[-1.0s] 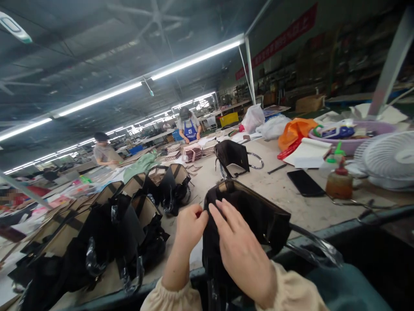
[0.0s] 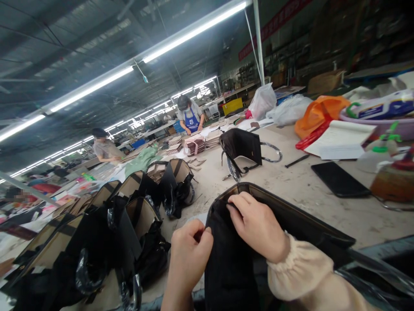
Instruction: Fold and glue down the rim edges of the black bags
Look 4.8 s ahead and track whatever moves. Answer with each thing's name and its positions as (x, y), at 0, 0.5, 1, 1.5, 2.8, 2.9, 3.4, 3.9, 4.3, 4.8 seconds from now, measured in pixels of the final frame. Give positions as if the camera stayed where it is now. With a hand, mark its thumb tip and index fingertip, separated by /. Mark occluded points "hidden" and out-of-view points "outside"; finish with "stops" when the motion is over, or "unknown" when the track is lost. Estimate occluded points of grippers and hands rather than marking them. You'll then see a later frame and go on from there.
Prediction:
black handbag panel with lining: (259, 242) (257, 244) (254, 244) (254, 240) (260, 241) (259, 242) (248, 239) (247, 236) (256, 231) (251, 228)
left hand: (207, 228)/(202, 245) (206, 230)/(201, 246) (207, 230)/(202, 247) (208, 228)/(212, 237) (219, 225)/(211, 220) (218, 220)/(212, 214) (206, 207)/(200, 223) (202, 233)/(186, 255) (263, 213)/(256, 201) (251, 197)/(244, 206)
right hand: (234, 207)/(230, 204) (224, 223)/(217, 202) (219, 211)/(216, 213) (217, 209)/(215, 212) (223, 206)/(222, 194) (227, 208)/(223, 189) (295, 242)/(286, 187) (283, 207)/(276, 199) (280, 205)/(272, 200) (267, 201)/(267, 201)

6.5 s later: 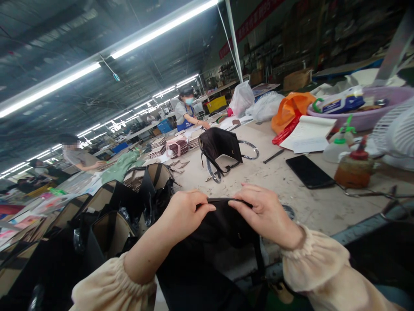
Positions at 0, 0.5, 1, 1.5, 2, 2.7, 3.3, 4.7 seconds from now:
left hand: (214, 205)/(207, 212) (216, 199)/(209, 208) (215, 199)/(208, 209) (215, 200)/(209, 210) (205, 204)/(202, 209) (202, 199)/(197, 209) (201, 201)/(198, 210) (194, 197)/(190, 206)
right hand: (232, 202)/(234, 209) (239, 201)/(242, 207) (237, 206)/(239, 206) (229, 204)/(234, 205) (228, 198)/(228, 202) (226, 200)/(227, 206) (213, 202)/(216, 205) (226, 198)/(231, 201)

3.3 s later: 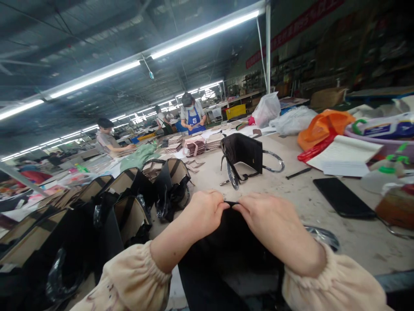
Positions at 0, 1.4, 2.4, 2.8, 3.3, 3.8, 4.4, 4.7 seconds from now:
black handbag panel with lining: (230, 242) (234, 234) (233, 230) (229, 231) (229, 233) (229, 239) (229, 238) (228, 236)
left hand: (226, 203)/(221, 211) (219, 198)/(213, 206) (220, 195)/(215, 203) (218, 201)/(213, 208) (218, 205)/(214, 211) (229, 226)/(222, 236) (233, 220)/(228, 228) (226, 213)/(222, 221)
right hand: (240, 206)/(242, 210) (254, 205)/(257, 210) (244, 196)/(245, 202) (245, 203)/(244, 199) (246, 205)/(249, 204) (241, 205)/(247, 209) (244, 205)/(246, 206) (243, 209)/(241, 201)

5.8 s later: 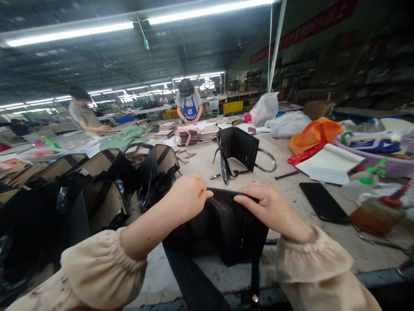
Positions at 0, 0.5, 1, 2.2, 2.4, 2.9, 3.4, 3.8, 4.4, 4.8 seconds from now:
black handbag panel with lining: (216, 229) (217, 229) (218, 231) (216, 227) (217, 227) (215, 229) (212, 224) (236, 235) (234, 237) (240, 234)
left hand: (211, 192)/(204, 199) (210, 190)/(203, 198) (210, 191)/(203, 198) (204, 187)/(194, 195) (204, 187)/(195, 195) (201, 188)/(192, 198) (201, 189)/(194, 197) (223, 194)/(215, 202) (225, 208)/(221, 205) (224, 207)/(217, 202)
right hand: (237, 198)/(237, 203) (236, 198)/(239, 205) (227, 197)/(230, 202) (228, 195)/(234, 206) (227, 197)/(233, 208) (235, 201)/(238, 192) (215, 194)/(216, 197) (240, 200)/(245, 211) (238, 196)/(238, 204) (239, 193)/(240, 201)

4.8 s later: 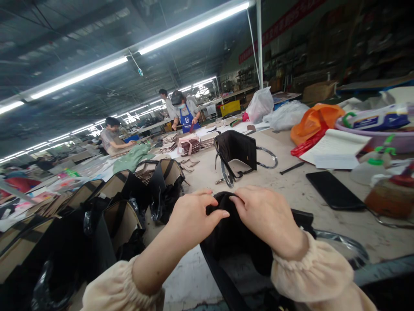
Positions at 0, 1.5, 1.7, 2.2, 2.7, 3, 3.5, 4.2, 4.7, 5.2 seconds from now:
black handbag panel with lining: (243, 235) (238, 238) (237, 238) (237, 238) (237, 241) (237, 243) (247, 243) stops
left hand: (225, 212)/(219, 207) (215, 197)/(209, 207) (215, 198)/(209, 208) (214, 197)/(209, 208) (216, 206)/(212, 213) (205, 231)/(204, 196) (214, 215)/(217, 199) (224, 209)/(221, 204) (219, 202)/(216, 210) (218, 202)/(215, 209)
right hand: (237, 196)/(241, 203) (234, 200)/(238, 208) (233, 201)/(235, 207) (226, 201)/(229, 205) (226, 198)/(230, 208) (229, 200)/(231, 209) (239, 198)/(241, 206) (238, 198)/(241, 206) stops

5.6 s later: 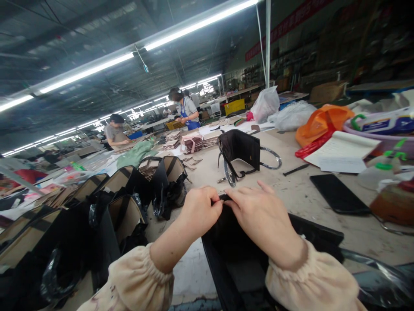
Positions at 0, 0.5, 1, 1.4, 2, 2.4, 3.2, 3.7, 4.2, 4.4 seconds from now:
left hand: (218, 202)/(218, 208) (212, 217)/(209, 194) (207, 210)/(206, 207) (208, 209)/(206, 209) (210, 211)/(208, 210) (214, 207)/(216, 209) (213, 203)/(212, 210) stops
right hand: (233, 201)/(229, 198) (232, 199)/(233, 206) (232, 198)/(235, 206) (233, 199)/(235, 205) (233, 199)/(235, 205) (233, 199)/(234, 206) (230, 199)/(230, 201) (230, 200)/(229, 204) (228, 199)/(226, 206) (229, 199)/(226, 205)

